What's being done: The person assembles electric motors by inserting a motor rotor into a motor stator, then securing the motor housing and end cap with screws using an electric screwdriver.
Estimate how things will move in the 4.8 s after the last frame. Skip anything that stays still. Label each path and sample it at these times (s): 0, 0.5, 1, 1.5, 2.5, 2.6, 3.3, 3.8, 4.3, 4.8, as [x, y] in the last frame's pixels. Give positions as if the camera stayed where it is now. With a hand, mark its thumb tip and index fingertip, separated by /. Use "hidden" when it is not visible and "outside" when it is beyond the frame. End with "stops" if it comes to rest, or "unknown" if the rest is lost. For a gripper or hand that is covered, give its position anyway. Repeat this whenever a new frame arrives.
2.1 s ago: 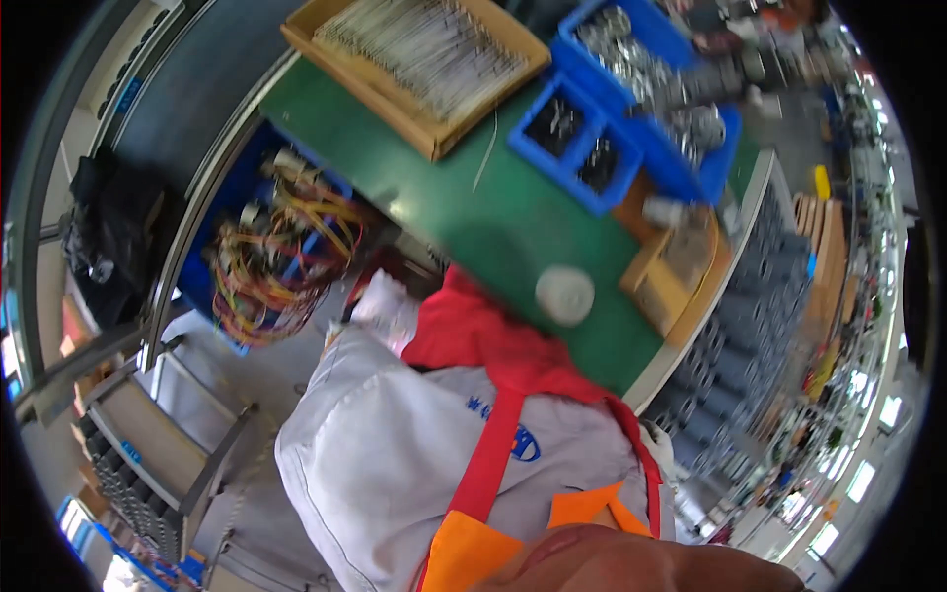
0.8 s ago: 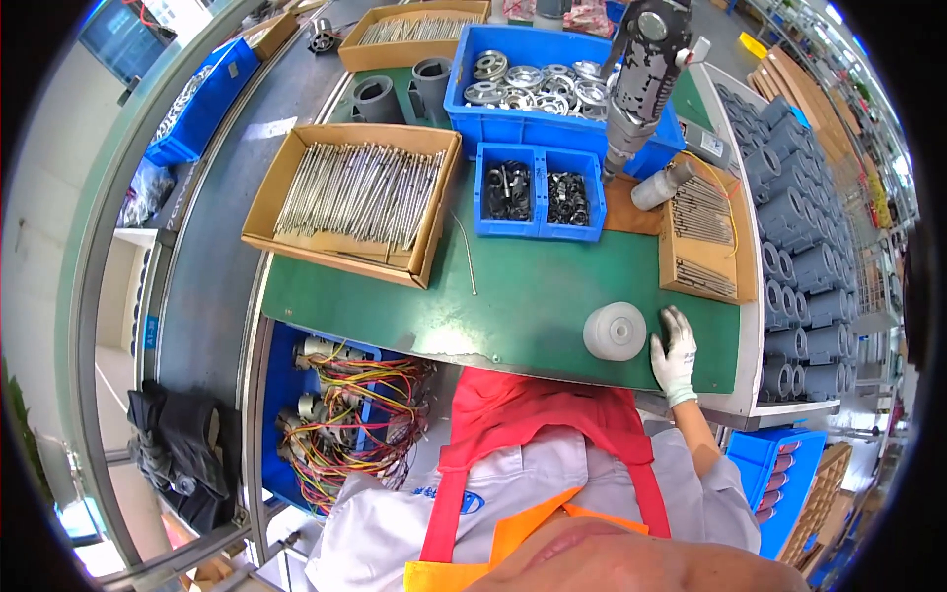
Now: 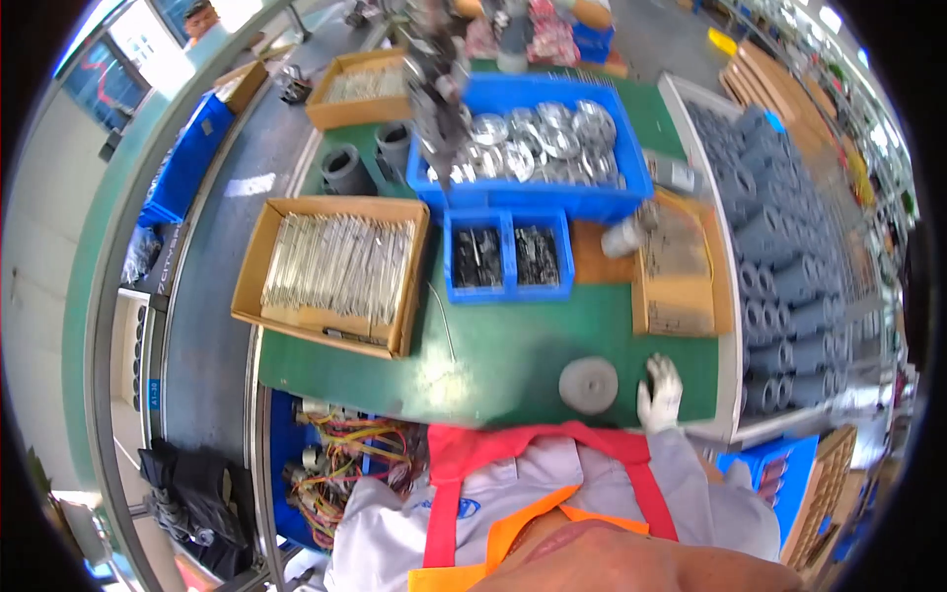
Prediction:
white cylindrical fixture base: [587, 385] [587, 385] [587, 385] [587, 385] [587, 385] [587, 385] [587, 385] [587, 385] [587, 385] [561, 361]
spoked silver end cap: hidden hidden hidden [590, 391] [568, 379] stops
left hand: [415, 387]/[420, 396] [413, 451]/[421, 459] [462, 287]/[463, 266] [481, 255]/[478, 236] [482, 269]/[468, 242] [478, 262]/[468, 242] [457, 270]/[461, 245] [474, 235]/[472, 227] [477, 276]/[490, 238] [477, 237]/[478, 230]
right hand: [642, 386]/[650, 364] [640, 238]/[637, 213] [574, 147]/[573, 130] [591, 413]/[595, 389] [569, 400]/[574, 378] stops

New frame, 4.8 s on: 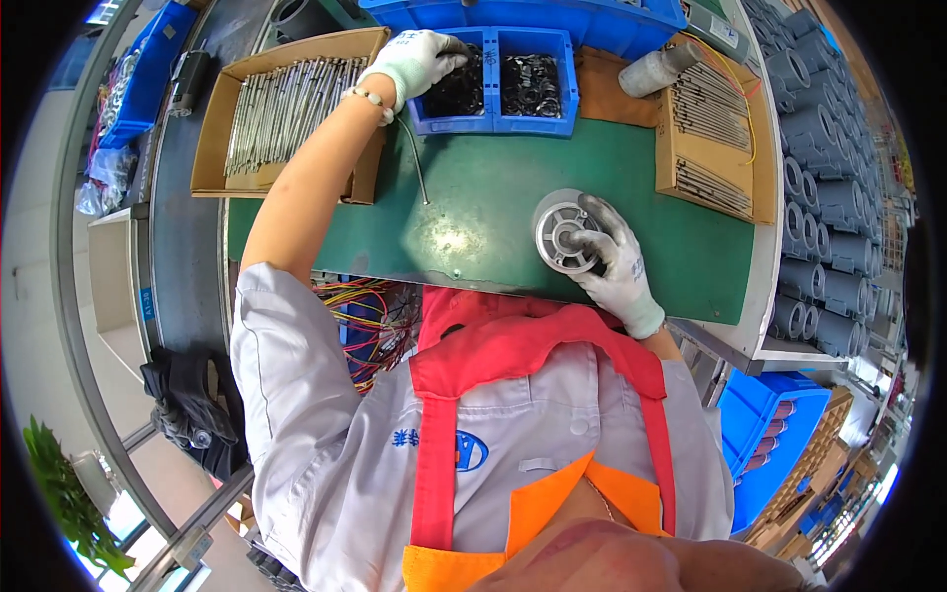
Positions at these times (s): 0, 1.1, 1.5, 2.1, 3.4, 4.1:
spoked silver end cap: [568, 238] [573, 239] [569, 239] [570, 229] [552, 211] [600, 245]
black spring washer: [468, 53] [541, 168] [570, 226] stops
red motor rotor: hidden hidden hidden hidden [781, 409] [828, 424]
left hand: [458, 63]/[461, 56] [561, 236]/[580, 223] [555, 278]/[571, 202] [573, 276]/[562, 187] [560, 250]/[534, 165] [642, 341]/[668, 313]
right hand: [571, 269]/[576, 236] [637, 285]/[648, 255] [643, 285]/[652, 259] [652, 276]/[660, 249] [766, 398]/[764, 395] [804, 424]/[800, 426]

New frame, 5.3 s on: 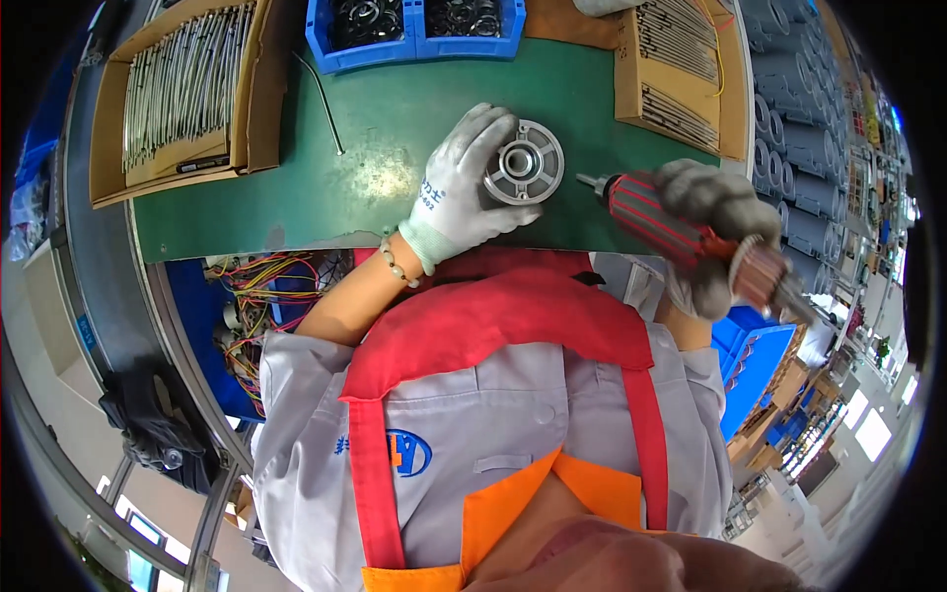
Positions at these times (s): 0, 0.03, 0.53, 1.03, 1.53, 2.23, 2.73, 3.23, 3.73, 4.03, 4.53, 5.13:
spoked silver end cap: [521, 163] [520, 165] [516, 171] [500, 176] [519, 181] [536, 154] [535, 148] [535, 148] [535, 148] [535, 148] hidden hidden
red motor rotor: [688, 237] [687, 242] [599, 204] [528, 178] [567, 171] [583, 155] stops
white and gray guide sleeve: [604, 4] [604, 4] [604, 4] [604, 4] outside [713, 142] [713, 142] [713, 142] [713, 142] [713, 142] [651, 49] hidden
gray stator housing: hidden hidden hidden hidden hidden hidden [741, 182] [797, 231] [668, 214] [667, 220] outside [834, 273]
left hand: [530, 213]/[510, 119] [529, 213]/[509, 119] [531, 210]/[520, 121] [534, 206]/[518, 114] [531, 208]/[511, 114] [512, 182]/[489, 115] [449, 194]/[427, 132] [528, 246]/[544, 203] [612, 264]/[630, 154] [638, 248]/[647, 154] outside/[769, 381] [613, 287]/[730, 103]
right hand: [691, 274]/[719, 222] [690, 292]/[716, 226] [586, 210]/[618, 151] [537, 175]/[551, 119] outside [680, 159]/[697, 62] [727, 163]/[735, 154] [770, 237]/[783, 227] [702, 239]/[694, 215] [661, 258]/[654, 220] [570, 192]/[606, 54] [715, 297]/[773, 56]

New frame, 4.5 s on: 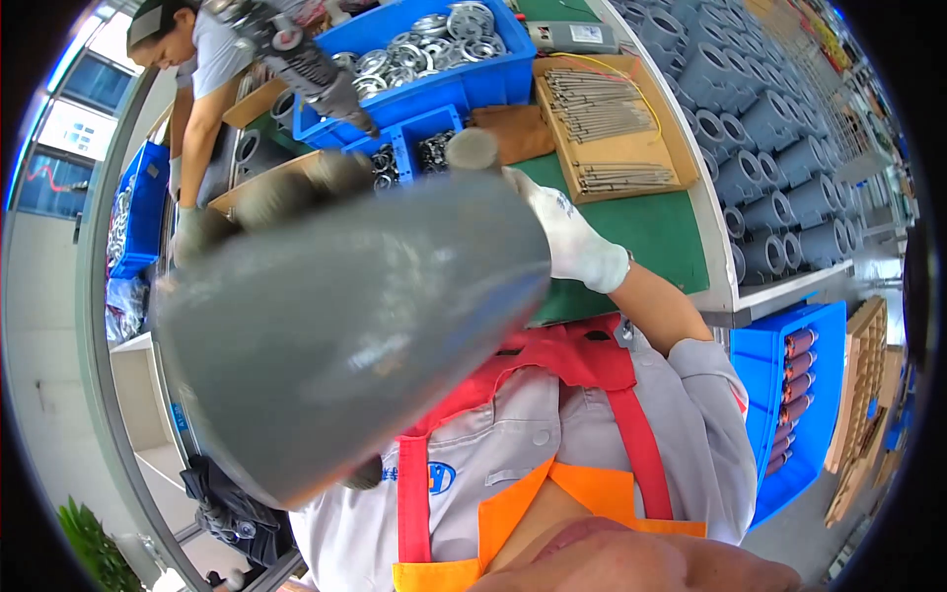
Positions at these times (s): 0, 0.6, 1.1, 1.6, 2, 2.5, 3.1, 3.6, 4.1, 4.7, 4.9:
red motor rotor: [502, 232] [502, 232] [502, 232] [502, 232] [520, 234] [519, 230] [483, 217] stops
white and gray guide sleeve: [476, 157] hidden hidden [525, 110] stops
gray stator housing: [348, 333] [414, 202] [467, 220] [491, 230] [503, 242] [512, 243] [495, 234] stops
vented motor cover with wires: hidden hidden hidden hidden hidden hidden hidden [310, 451] [317, 432] [227, 337] [278, 260]
left hand: [438, 483]/[426, 248] [494, 292]/[490, 162] [502, 285]/[485, 193] [488, 313]/[457, 207] [512, 270]/[484, 223] [496, 257]/[494, 232] [416, 349]/[387, 318] [306, 438]/[306, 438] [327, 429]/[321, 428] [214, 395]/[209, 380] [244, 324]/[245, 297]
right hand: [490, 258]/[486, 167] [444, 245]/[398, 166] [422, 199]/[401, 162] [526, 75]/[534, 46] [513, 264]/[507, 185] [515, 253]/[517, 191] [451, 171]/[440, 160] [450, 143]/[448, 132] [527, 112]/[516, 96] [537, 197]/[520, 179] [527, 225]/[506, 205]

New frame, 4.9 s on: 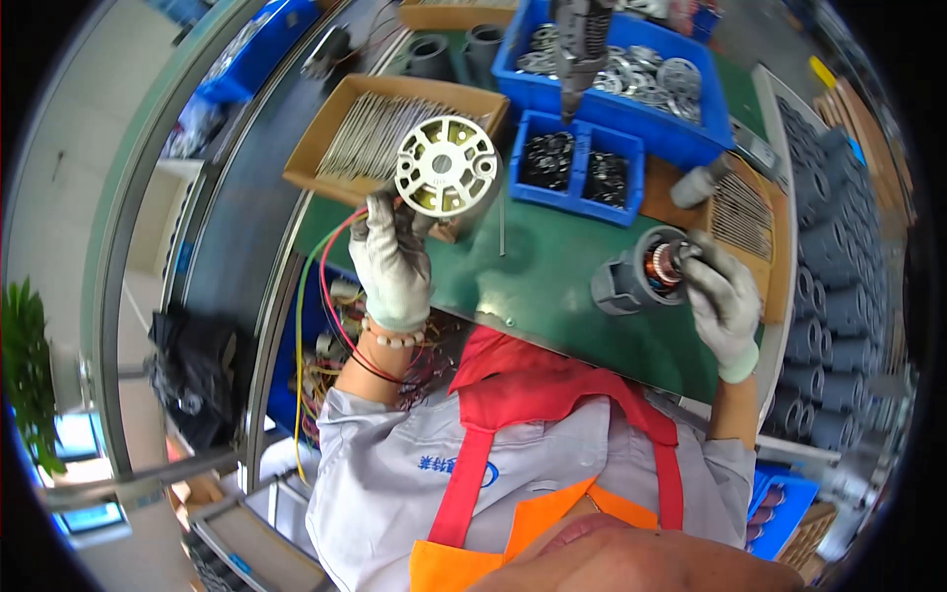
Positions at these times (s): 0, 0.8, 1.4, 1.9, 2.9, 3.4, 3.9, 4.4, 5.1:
red motor rotor: [669, 263] [669, 263] [673, 257] [680, 240] hidden hidden hidden hidden hidden
vented motor cover with wires: [445, 169] [798, 314] [732, 256] [724, 262] [687, 253] stops
red motor rotor: hidden hidden hidden hidden hidden hidden [756, 525] hidden [850, 156]
left hand: [372, 206]/[387, 180] [511, 354]/[540, 348] [662, 290]/[671, 229] [662, 286]/[672, 177] [459, 160]/[437, 156] [423, 144]/[415, 141] [594, 113]/[601, 85] [872, 291]/[860, 270] [846, 150]/[840, 166]
right hand: [689, 288]/[689, 263] [756, 340]/[850, 303] [711, 299]/[765, 219] [708, 318]/[753, 210] [697, 342]/[738, 237] [841, 504]/[847, 501] [759, 513]/[757, 502] [874, 450]/[865, 452] [846, 198]/[820, 194]

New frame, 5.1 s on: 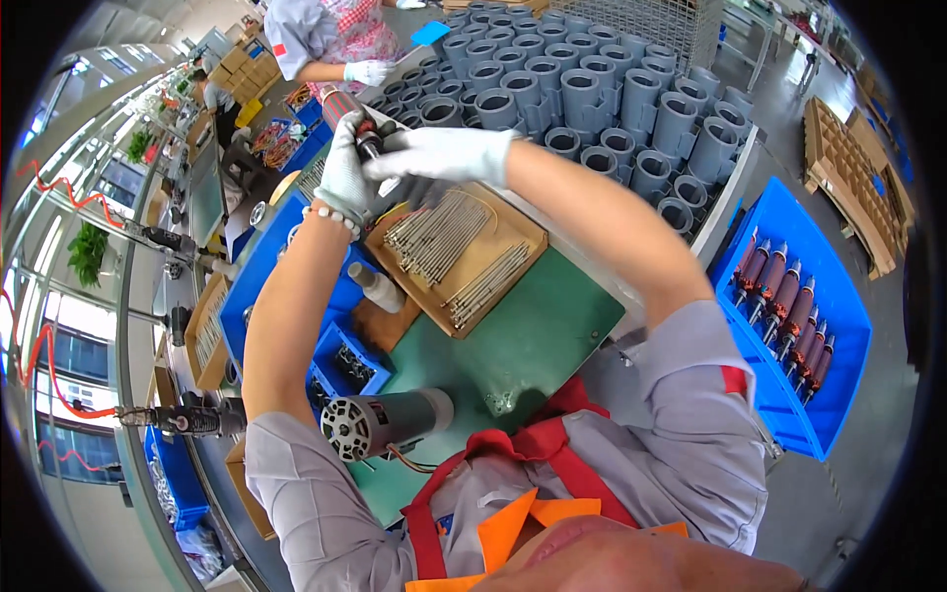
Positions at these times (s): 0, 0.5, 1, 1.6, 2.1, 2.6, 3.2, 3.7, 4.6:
red motor rotor: [351, 121] [307, 144] [298, 163] hidden hidden hidden hidden hidden hidden
red motor rotor: [786, 293] [786, 293] [776, 253] [752, 150] [337, 151] [317, 190] [279, 149] hidden hidden
red motor rotor: [800, 312] [800, 312] [800, 312] [800, 312] [800, 312] [796, 293] [518, 83] [357, 160] [275, 284]
left hand: [358, 111]/[377, 122] [302, 120]/[312, 120] [290, 143]/[296, 145] [491, 112]/[496, 103] [345, 121]/[356, 122] [285, 168]/[294, 158] [280, 153]/[284, 161] [256, 199]/[211, 187] [344, 500]/[310, 476]
right hand: [368, 171]/[384, 185] [763, 268]/[761, 287] [752, 276]/[748, 293] [701, 204]/[687, 208] [757, 236]/[765, 251] [781, 299]/[775, 297] [613, 127]/[623, 133] [373, 171]/[383, 160] [372, 334]/[340, 330]

